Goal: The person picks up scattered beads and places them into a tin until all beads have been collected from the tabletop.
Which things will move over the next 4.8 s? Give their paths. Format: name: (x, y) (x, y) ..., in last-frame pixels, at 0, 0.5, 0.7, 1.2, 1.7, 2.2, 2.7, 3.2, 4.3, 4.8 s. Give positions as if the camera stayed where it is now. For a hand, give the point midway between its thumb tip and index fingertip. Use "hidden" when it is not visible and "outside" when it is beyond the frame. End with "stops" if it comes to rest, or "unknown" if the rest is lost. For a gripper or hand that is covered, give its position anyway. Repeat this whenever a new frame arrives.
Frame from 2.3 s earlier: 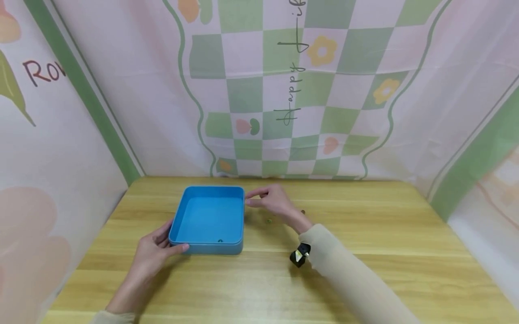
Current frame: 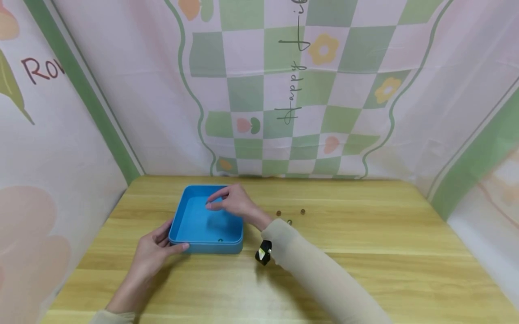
dark glass bead: (207, 203) (206, 203) (206, 203) (181, 240) stops
right hand: (217, 204) (217, 205) (217, 204) (220, 200) (246, 197) (277, 196) (300, 200) (312, 203) (314, 206) (313, 208)

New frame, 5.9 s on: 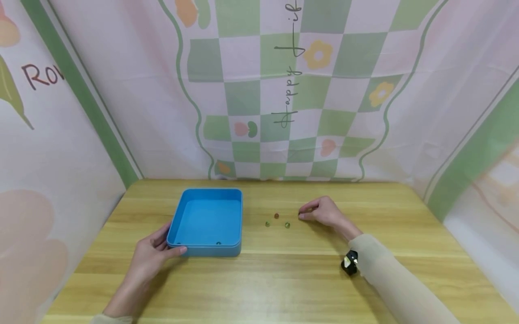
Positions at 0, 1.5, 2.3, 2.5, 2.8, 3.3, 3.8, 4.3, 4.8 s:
brown glass bead: (299, 213) (290, 204) (273, 201) (268, 200) (261, 201) (248, 201) (233, 199) (221, 202) (213, 204)
right hand: (310, 214) (300, 204) (283, 201) (279, 201) (271, 201) (258, 201) (243, 201) (232, 204) (224, 206)

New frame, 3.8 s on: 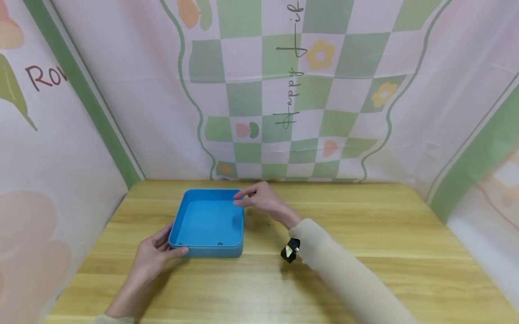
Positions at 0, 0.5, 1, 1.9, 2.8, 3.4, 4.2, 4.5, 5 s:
brown glass bead: (234, 200) (222, 203) (213, 205) (203, 207) (199, 209) (195, 236) stops
right hand: (245, 202) (234, 205) (225, 207) (217, 207) (213, 210) (214, 207) (245, 193) (259, 194) (277, 200)

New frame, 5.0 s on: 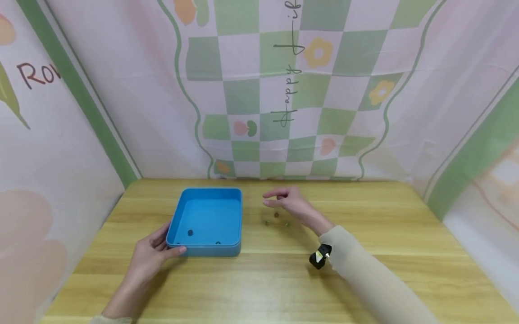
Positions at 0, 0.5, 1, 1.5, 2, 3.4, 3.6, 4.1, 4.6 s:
right hand: (275, 199) (287, 209) (295, 216) (298, 219) (298, 220) (297, 223) stops

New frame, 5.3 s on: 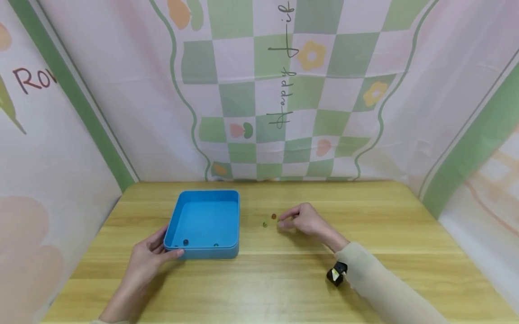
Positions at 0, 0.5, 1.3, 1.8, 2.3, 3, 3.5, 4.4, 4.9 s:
green glass bead: (279, 221) (273, 220) (256, 213) (243, 209) (232, 206) (216, 205) (205, 206) (197, 208) (196, 208)
right hand: (290, 222) (284, 221) (268, 214) (255, 211) (243, 209) (227, 208) (217, 208) (209, 210) (208, 210)

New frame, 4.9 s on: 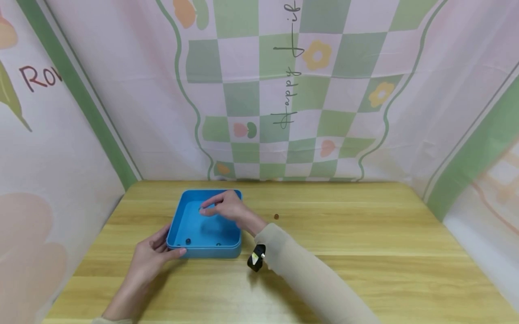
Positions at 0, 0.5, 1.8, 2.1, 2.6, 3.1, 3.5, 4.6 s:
green glass bead: (200, 209) (196, 237) stops
right hand: (212, 210) (213, 207) (256, 200) (264, 202) (277, 206) (285, 209) (288, 211) (286, 214)

